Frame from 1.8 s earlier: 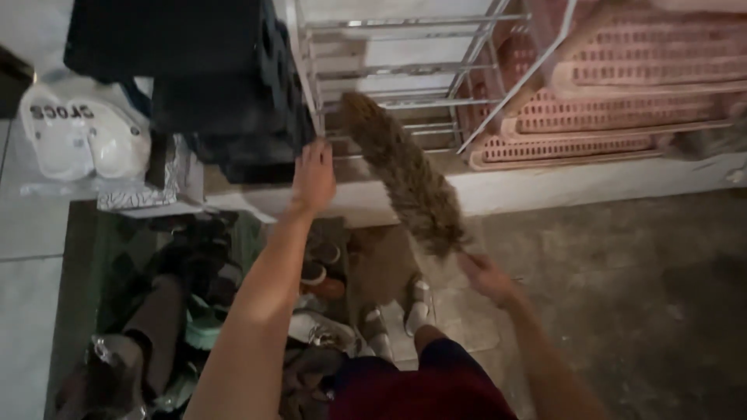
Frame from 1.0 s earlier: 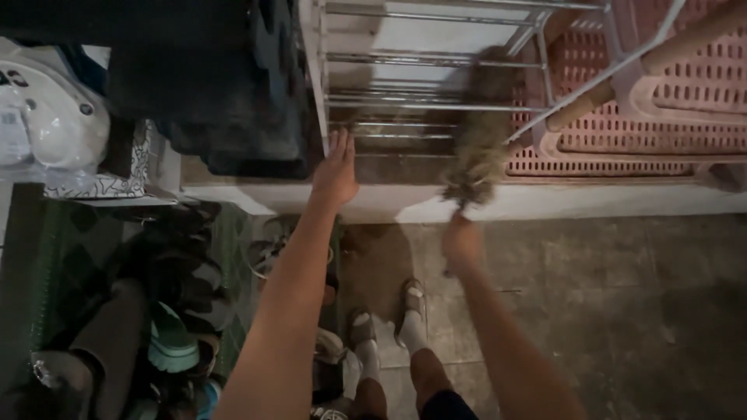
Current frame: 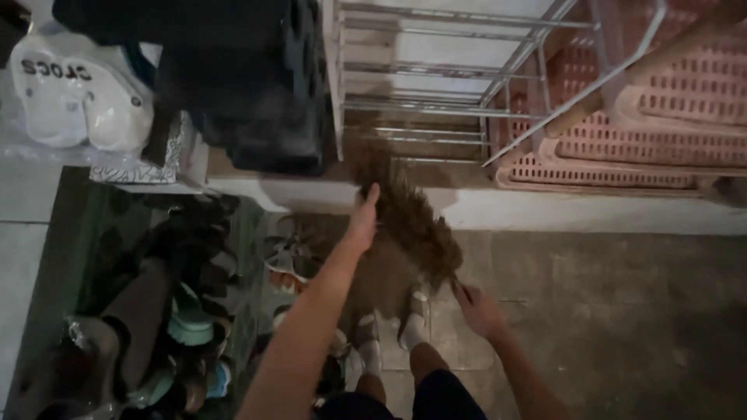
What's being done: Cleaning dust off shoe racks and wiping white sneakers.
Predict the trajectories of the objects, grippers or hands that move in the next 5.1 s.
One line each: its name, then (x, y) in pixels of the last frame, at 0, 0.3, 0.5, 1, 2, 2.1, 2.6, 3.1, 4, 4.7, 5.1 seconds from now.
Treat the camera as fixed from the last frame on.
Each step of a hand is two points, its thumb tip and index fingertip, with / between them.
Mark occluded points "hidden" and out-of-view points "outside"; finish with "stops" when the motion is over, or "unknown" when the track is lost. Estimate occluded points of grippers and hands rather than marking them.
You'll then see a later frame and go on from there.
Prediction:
brown feather duster: (409, 219) (391, 185) (379, 181) (378, 168) (328, 224) (272, 161) outside outside (169, 117) (211, 173) (241, 120)
left hand: (377, 190)/(371, 196) (416, 214)/(390, 210) (421, 226)/(402, 216) (419, 215)/(408, 202) (424, 249)/(411, 240) (389, 208)/(381, 192) (318, 84)/(272, 38) (321, 106)/(273, 34) (290, 182)/(285, 165) (228, 281)/(194, 265) (223, 196)/(210, 149)
right hand: (456, 288)/(460, 292) (419, 247)/(425, 262) (413, 243)/(415, 243) (403, 227)/(408, 222) (443, 275)/(440, 271) (415, 240)/(410, 223) (385, 20)/(405, 39) outside (338, 193)/(350, 198) (264, 78)/(222, 38) (264, 69)/(224, 36)

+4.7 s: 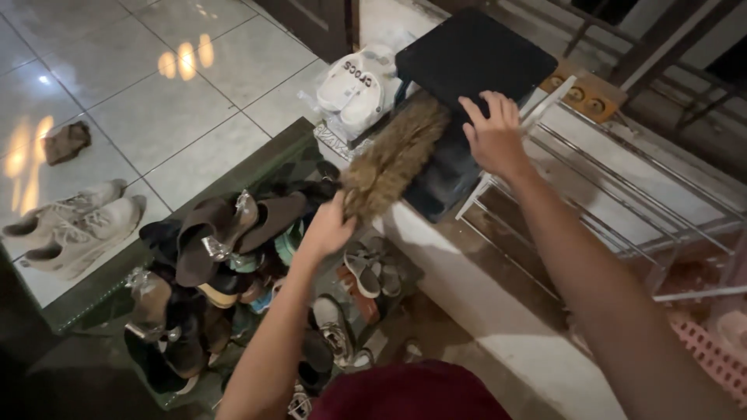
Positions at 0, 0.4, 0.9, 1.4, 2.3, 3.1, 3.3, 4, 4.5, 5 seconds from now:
brown feather duster: (393, 157) (424, 145) (421, 135) (430, 151) (375, 200) (421, 196) (429, 201) (395, 219) (382, 221) (408, 213)
left hand: (352, 218)/(344, 197) (381, 177)/(396, 149) (402, 178)/(402, 162) (389, 187)/(408, 159) (336, 253)/(335, 226) (393, 221)/(392, 206) (389, 231)/(389, 223) (353, 276)/(355, 250) (352, 263)/(347, 248) (380, 249)/(378, 248)
right hand: (462, 129)/(460, 100) (465, 125)/(459, 100) (463, 123)/(458, 98) (464, 121)/(458, 96) (436, 185)/(435, 158) (455, 177)/(448, 159) (454, 178)/(448, 160) (448, 190)/(447, 168) (444, 221)/(442, 192) (451, 221)/(446, 194)

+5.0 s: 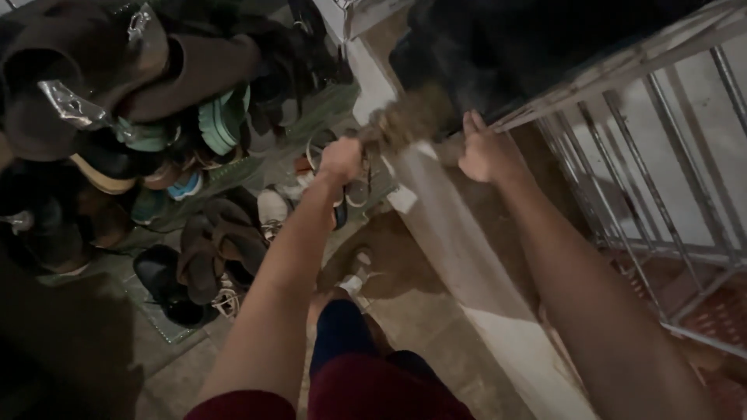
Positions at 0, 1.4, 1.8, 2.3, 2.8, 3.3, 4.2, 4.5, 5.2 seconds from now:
brown feather duster: (409, 120) (351, 164) (274, 297) outside outside outside outside outside outside
left hand: (356, 159)/(354, 158) (313, 233)/(297, 207) (222, 399)/(191, 368) outside outside outside outside outside outside
right hand: (467, 155)/(473, 112) (432, 173)/(447, 136) (246, 306)/(235, 289) outside/(51, 418) outside outside outside outside outside

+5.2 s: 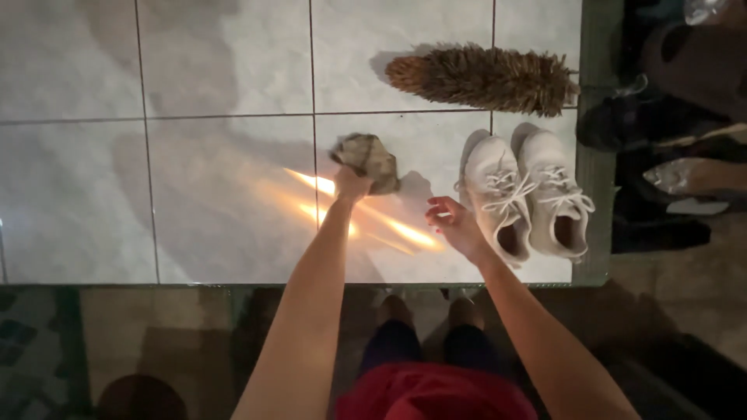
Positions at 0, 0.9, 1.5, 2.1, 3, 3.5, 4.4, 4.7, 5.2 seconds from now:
gray-brown cleaning cloth: (366, 161) (608, 306) (668, 291) (675, 326) outside outside outside outside outside
white lace-up sneaker: (496, 196) (496, 196) (574, 209) (631, 278) (651, 300) (690, 346) (686, 350) (703, 369) (685, 330)
left hand: (368, 176)/(348, 166) (530, 255)/(490, 220) (527, 288)/(530, 234) (686, 338)/(670, 204) (702, 317)/(709, 258) (717, 372)/(746, 303) outside/(735, 308) outside outside/(745, 280)
right hand: (428, 215)/(428, 202) (607, 298)/(602, 284) (661, 288)/(650, 264) (619, 305)/(628, 282) outside outside outside outside outside

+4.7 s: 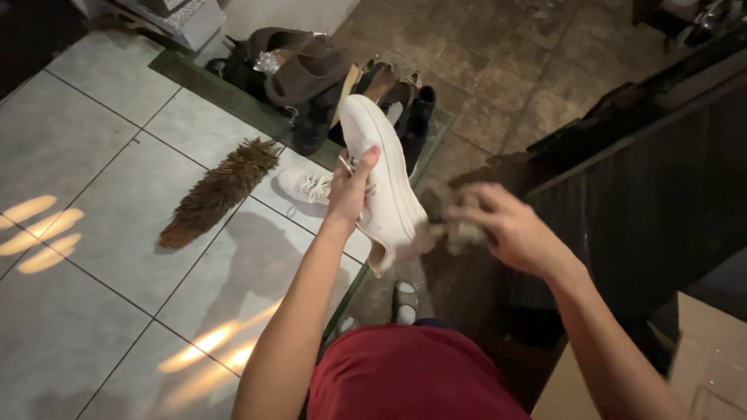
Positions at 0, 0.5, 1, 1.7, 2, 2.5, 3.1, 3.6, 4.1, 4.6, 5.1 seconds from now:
gray-brown cleaning cloth: (453, 218) (468, 261) (486, 139) (453, 126) (403, 190) (439, 250) (425, 234) (529, 184) (446, 238) (438, 217) (487, 260)
white lace-up sneaker: (383, 181) (369, 176) (437, 221) (430, 212) (404, 203) (391, 189) (403, 176) (403, 212) (379, 205) (390, 206) (363, 201)
left hand: (372, 150)/(368, 145) (327, 137)/(351, 137) (392, 170)/(420, 166) (388, 146)/(433, 146) (362, 145)/(403, 131) (328, 152)/(355, 133) (344, 180)/(363, 155) (344, 145)/(379, 147) (324, 154)/(358, 149) (335, 144)/(375, 142) (292, 159)/(323, 153)
right hand: (483, 240)/(442, 222) (487, 261)/(450, 253) (486, 158)/(485, 149) (473, 150)/(466, 104) (431, 220)/(415, 173) (461, 266)/(432, 235) (442, 245)/(439, 208) (523, 197)/(512, 186) (469, 270)/(428, 240) (461, 238)/(445, 199) (508, 266)/(474, 249)

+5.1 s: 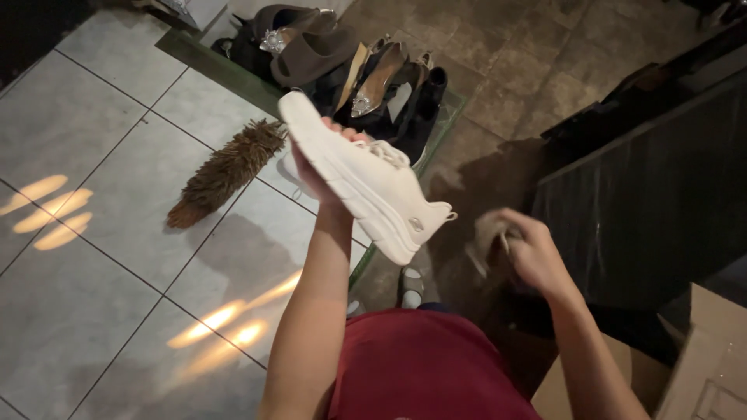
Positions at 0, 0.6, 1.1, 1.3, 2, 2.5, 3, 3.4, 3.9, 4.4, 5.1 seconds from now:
gray-brown cleaning cloth: (490, 243) (390, 233) (358, 236) (346, 237) (303, 242) stops
white lace-up sneaker: (364, 181) (301, 236) (278, 259) (304, 238) (357, 155) (329, 221) (348, 198) (379, 157) (400, 162) (356, 188) (357, 187)
white lace-up sneaker: (292, 170) (292, 170) (292, 170) (292, 170) (292, 170) (292, 170) (292, 170) (292, 170) (308, 140) (215, 191) (157, 247)
left hand: (292, 135)/(323, 129) (222, 219)/(252, 193) (184, 244)/(229, 216) (215, 209)/(255, 190) (349, 255)/(318, 209) (340, 170)/(346, 145) (337, 172)/(341, 146) (342, 193)/(328, 198) (339, 195)/(340, 204) (253, 250)/(261, 265) (235, 299)/(221, 279)
right hand: (511, 248)/(476, 231) (393, 219)/(384, 210) (314, 240)/(305, 257) (337, 229)/(315, 240) (389, 177)/(375, 189) (363, 216)/(356, 213) (377, 196)/(368, 191) (405, 165)/(399, 161) (421, 162)/(418, 162) (366, 187)/(381, 179) (311, 238)/(314, 246)

